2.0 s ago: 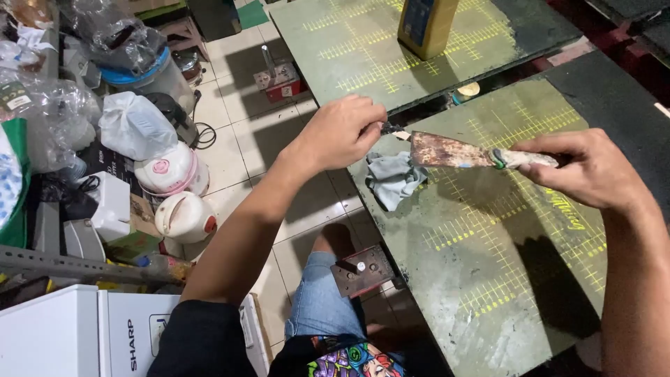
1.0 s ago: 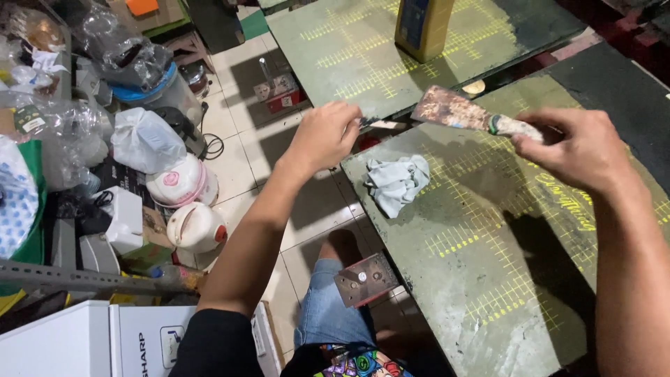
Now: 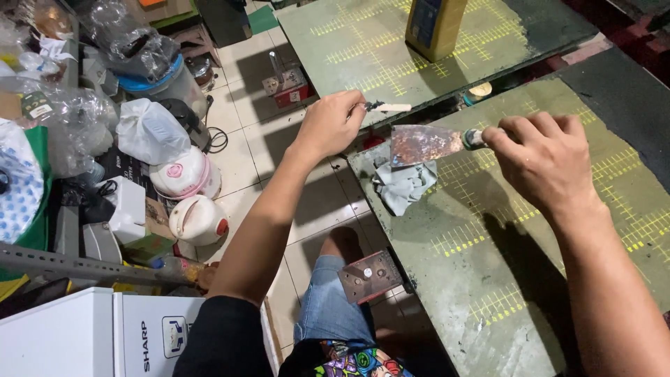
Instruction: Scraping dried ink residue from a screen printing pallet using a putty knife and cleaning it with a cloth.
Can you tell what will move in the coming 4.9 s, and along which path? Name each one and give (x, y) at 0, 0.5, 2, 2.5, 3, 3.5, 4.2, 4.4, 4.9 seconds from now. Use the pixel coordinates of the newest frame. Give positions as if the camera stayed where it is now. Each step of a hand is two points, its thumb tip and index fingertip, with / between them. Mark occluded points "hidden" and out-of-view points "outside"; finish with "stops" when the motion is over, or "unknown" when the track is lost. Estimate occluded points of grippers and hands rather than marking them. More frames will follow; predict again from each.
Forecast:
rusty putty knife: (450, 141) (460, 122) (479, 140) (437, 133) (475, 114) (520, 129) (528, 157) (523, 157) (519, 160)
left hand: (359, 105)/(359, 118) (367, 107)/(373, 105) (399, 112)/(403, 108) (383, 109)/(385, 118) (374, 123)/(376, 129) (343, 146)/(348, 132) (346, 108)/(358, 131) (326, 148)/(329, 159) (319, 138)/(341, 134)
right hand: (500, 125)/(488, 137) (484, 152)/(493, 129) (511, 168)/(513, 145) (465, 160)/(471, 138) (502, 147)/(504, 127) (549, 162)/(556, 140) (556, 192)/(564, 171) (551, 191)/(557, 169) (549, 193)/(554, 173)

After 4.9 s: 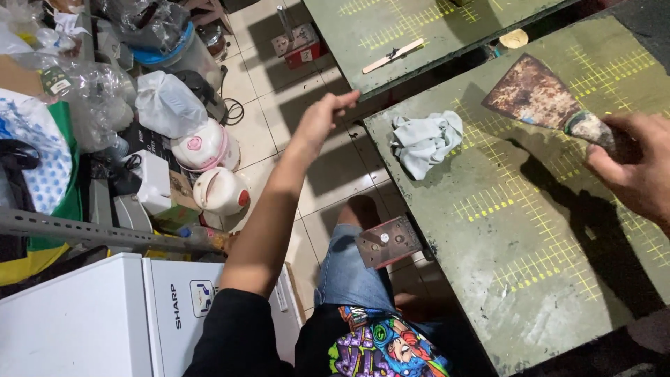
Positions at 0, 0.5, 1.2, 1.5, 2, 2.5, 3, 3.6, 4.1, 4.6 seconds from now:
rusty putty knife: (561, 112) (560, 114) (472, 225) (459, 216) (451, 224) (458, 232) (469, 216) (465, 203) (470, 205) (455, 200)
pale blue cloth: (426, 142) (426, 142) (350, 131) (353, 158) (361, 176) (365, 193) (369, 190) stops
left hand: (336, 96)/(359, 90) (331, 103)/(350, 139) (339, 134)/(348, 129) (346, 160)/(356, 152) (358, 179)/(367, 170) (360, 195)/(369, 187) (369, 193)/(376, 181) (368, 191)/(375, 182) (366, 189)/(372, 176) (368, 188)/(369, 171)
right hand: (595, 149)/(602, 125) (591, 149)/(600, 126) (508, 278)/(496, 231) (485, 262)/(478, 228) (470, 264)/(468, 227) (481, 278)/(481, 247) (492, 252)/(487, 223) (479, 236)/(486, 219) (485, 244)/(500, 226) (470, 234)/(484, 218)

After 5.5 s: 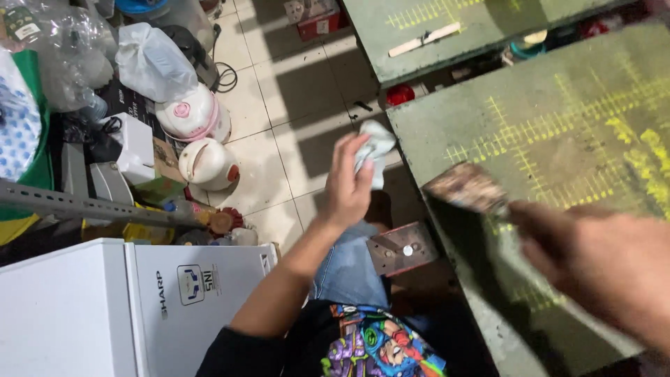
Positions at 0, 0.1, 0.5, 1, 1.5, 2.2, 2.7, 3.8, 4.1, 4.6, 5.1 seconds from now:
rusty putty knife: (490, 200) (530, 177) (562, 168) (542, 167) (559, 168) (518, 161) (528, 177) (523, 179) (519, 179) (575, 176) (621, 150)
pale blue cloth: (374, 150) (419, 170) (446, 177) (413, 110) (394, 112) (431, 122) (470, 92) (375, 133) (359, 146) (456, 130) (500, 124)
left hand: (367, 161)/(366, 137) (404, 194)/(420, 177) (423, 194)/(427, 183) (391, 127)/(397, 99) (387, 127)/(394, 118) (438, 110)/(443, 82) (460, 83)/(471, 78) (389, 119)/(363, 141) (358, 110)/(349, 121) (469, 155)/(472, 104) (501, 167)/(523, 149)
right hand: (522, 245)/(517, 212) (567, 214)/(561, 185) (598, 206)/(594, 178) (577, 202)/(568, 174) (598, 205)/(592, 176) (559, 196)/(551, 166) (569, 217)/(555, 182) (564, 215)/(551, 185) (560, 214)/(548, 184) (626, 225)/(611, 187) (660, 204)/(656, 164)

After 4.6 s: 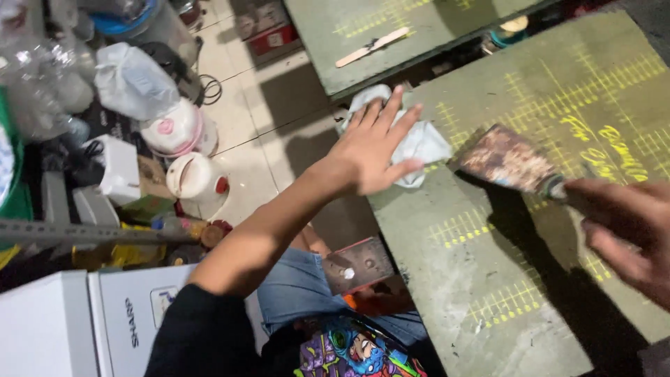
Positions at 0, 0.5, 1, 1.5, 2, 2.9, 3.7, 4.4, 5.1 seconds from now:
rusty putty knife: (534, 176) (579, 146) (549, 151) (548, 154) (546, 156) (444, 236) (428, 255) (408, 246) (412, 261)
pale blue cloth: (406, 138) (449, 129) (419, 206) (439, 227) (400, 113) (358, 214) (356, 216) stops
left hand: (420, 163)/(421, 109) (453, 174)/(476, 153) (423, 243)/(448, 215) (433, 283)/(467, 261) (387, 122)/(398, 101) (343, 198)/(356, 191) (344, 201)/(360, 197) (339, 200)/(354, 207) (342, 201)/(363, 206)
right hand: (587, 225)/(570, 186) (622, 201)/(616, 159) (595, 196)/(592, 157) unknown

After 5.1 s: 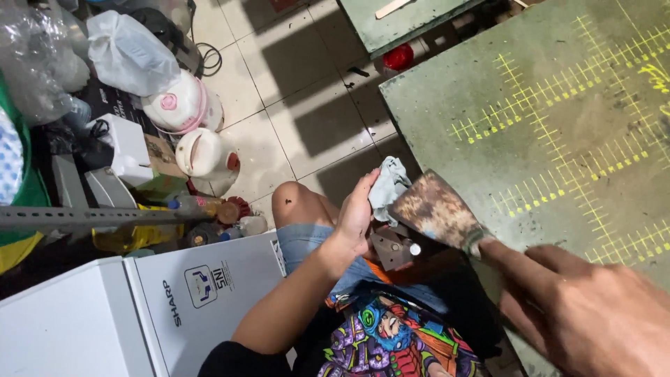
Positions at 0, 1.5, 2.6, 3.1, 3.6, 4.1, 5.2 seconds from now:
rusty putty knife: (461, 230) (455, 154) (440, 138) (434, 108) (440, 97) (443, 107) (444, 107)
pale blue cloth: (388, 190) (394, 174) stops
left hand: (376, 172)/(396, 176) (371, 162)/(382, 153) (371, 162)/(388, 166) (373, 160)/(392, 163) (373, 158)/(394, 164) (370, 156)/(386, 165) (364, 163)/(384, 163)
right hand: (498, 299)/(487, 239) (476, 193)/(471, 162) (459, 168)/(441, 137) (458, 141)/(450, 123) (455, 124)/(463, 118) (464, 133)/(478, 141) (469, 131)/(465, 123)

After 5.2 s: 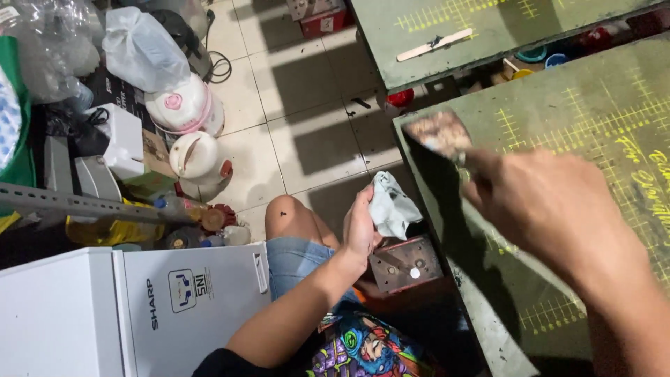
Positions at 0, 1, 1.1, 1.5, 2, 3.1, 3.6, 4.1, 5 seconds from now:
rusty putty knife: (456, 150) (491, 97) (494, 100) (544, 100) (564, 109) (533, 131) (540, 125) (559, 129) (585, 123)
pale blue cloth: (392, 206) (384, 206) (380, 204) (384, 195) (459, 197) stops
small wooden stick: (434, 44) (434, 44) (434, 44) (434, 44) (439, 49) (459, 92) (461, 108) (459, 122) (523, 147)
left hand: (370, 188)/(388, 191) (362, 190)/(382, 189) (360, 189)/(372, 185) (362, 162)/(397, 167) (432, 66)/(430, 43) (455, 93)/(460, 88) (443, 105)/(450, 108) (444, 115)/(445, 126) (507, 140)/(509, 140)
right hand: (476, 174)/(472, 166) (504, 144)/(514, 101) (510, 150)/(518, 106) (569, 150)/(607, 99) (580, 161)/(601, 125) (565, 170)/(577, 132) (562, 164)/(583, 125) (608, 138)/(617, 115) (654, 129)/(639, 121)

